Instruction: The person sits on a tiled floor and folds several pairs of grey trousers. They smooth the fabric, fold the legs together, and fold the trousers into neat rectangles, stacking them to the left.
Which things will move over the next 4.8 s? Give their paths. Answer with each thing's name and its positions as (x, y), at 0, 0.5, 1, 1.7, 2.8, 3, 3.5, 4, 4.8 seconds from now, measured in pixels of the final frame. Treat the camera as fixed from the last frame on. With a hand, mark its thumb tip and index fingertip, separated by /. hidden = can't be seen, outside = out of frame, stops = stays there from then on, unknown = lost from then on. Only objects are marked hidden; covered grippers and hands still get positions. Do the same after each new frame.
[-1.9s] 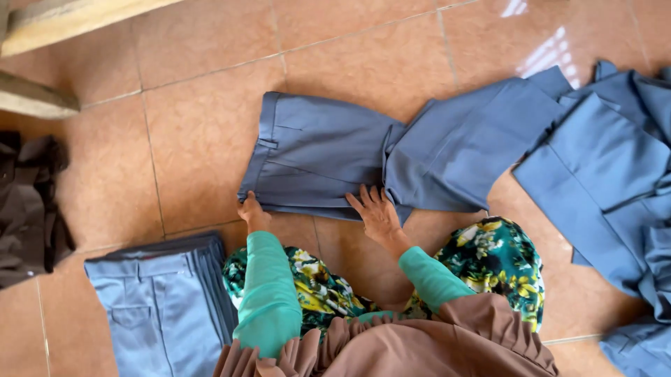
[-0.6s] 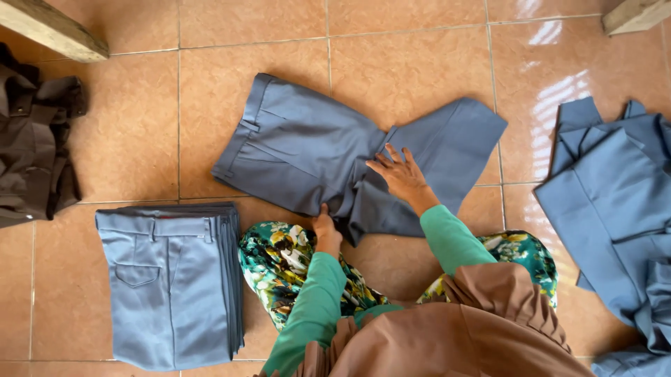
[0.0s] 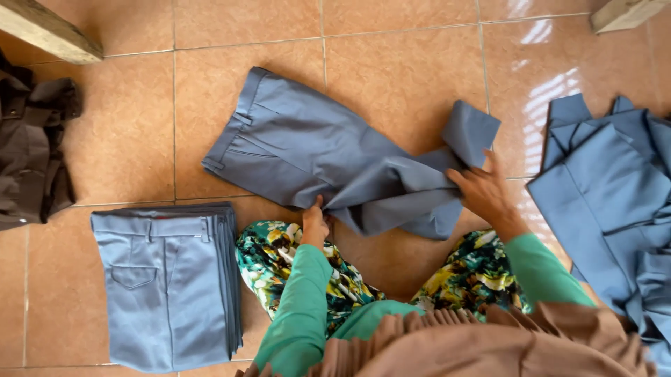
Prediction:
grey-blue trousers: (351, 168) (328, 160) (319, 159) (333, 121) (330, 165) (331, 167) (334, 163) (331, 164) (392, 157)
left hand: (322, 192)/(316, 206) (248, 165)/(253, 185) (338, 175)/(328, 191) (294, 109)/(293, 122) (331, 166)/(334, 150) (326, 161)/(322, 141) (321, 151)/(319, 130) (322, 151)/(320, 129) (430, 189)/(430, 171)
right hand: (461, 184)/(450, 179) (418, 215)/(398, 192) (414, 204)/(416, 203) (484, 159)/(479, 154) (434, 182)/(453, 172) (442, 186)/(453, 183) (452, 200)/(461, 198) (438, 204)/(461, 200) (574, 182)/(575, 171)

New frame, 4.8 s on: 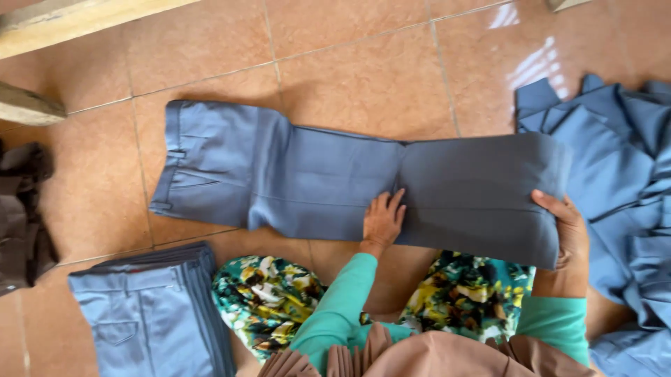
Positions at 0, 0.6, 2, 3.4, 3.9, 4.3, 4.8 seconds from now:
grey-blue trousers: (356, 183) (336, 165) (319, 170) (384, 196) (353, 193) (352, 190) (358, 195)
left hand: (403, 207)/(401, 189) (393, 156)/(399, 157) (380, 157)/(378, 136) (397, 263)/(407, 229) (296, 205)/(296, 204) (292, 219)/(285, 214) (346, 233)/(337, 211)
right hand: (536, 195)/(538, 180) (422, 154)/(435, 136) (407, 146)/(416, 127) (458, 215)/(473, 177) (343, 223)/(358, 194) (387, 242)/(388, 214) (379, 223)/(374, 205)

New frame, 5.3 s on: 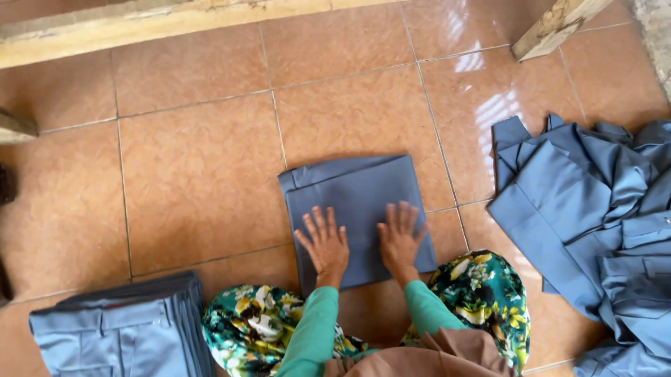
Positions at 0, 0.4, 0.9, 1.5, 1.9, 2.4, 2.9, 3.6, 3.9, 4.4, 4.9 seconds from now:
grey-blue trousers: (356, 218) (356, 219) (356, 219) (361, 222) (340, 248) (347, 227) (353, 213) (354, 215) (358, 217) (356, 216) (349, 222)
left hand: (341, 229)/(329, 209) (314, 199)/(300, 181) (316, 199)/(304, 181) (321, 250)/(298, 248) (312, 283)/(295, 278) (367, 238)/(364, 232) (310, 245)/(302, 253) (357, 247)/(353, 226) (325, 219)/(314, 198) (352, 242)/(349, 253) (363, 276)/(352, 282)
right hand: (381, 226)/(390, 207) (396, 185)/(405, 168) (393, 174)/(400, 155) (377, 275)/(386, 239) (393, 287)/(380, 256) (382, 284)/(380, 259) (398, 271)/(398, 251) (376, 244)/(384, 221) (387, 227)/(397, 204) (406, 205)/(409, 188) (383, 256)/(402, 239)

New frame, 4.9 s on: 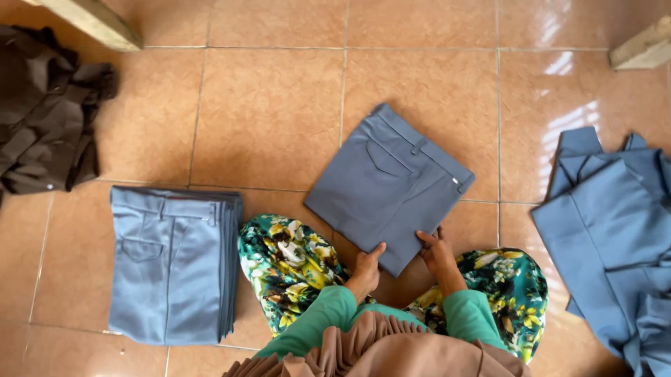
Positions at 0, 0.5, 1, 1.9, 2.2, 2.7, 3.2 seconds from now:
grey-blue trousers: (390, 188) (392, 184) (163, 223) (184, 265) (157, 275) (177, 271) (177, 271)
left hand: (392, 238)/(378, 243) (355, 220)/(353, 210) (141, 317)/(135, 296) (180, 345)/(148, 362) (176, 284)/(145, 279) (199, 261)/(171, 253) (267, 224)/(247, 207)
right hand: (416, 225)/(438, 217) (458, 182)/(461, 169) (205, 158)/(215, 133) (223, 227)/(231, 194) (189, 248)/(165, 229) (205, 255)/(187, 236) (284, 216)/(274, 194)

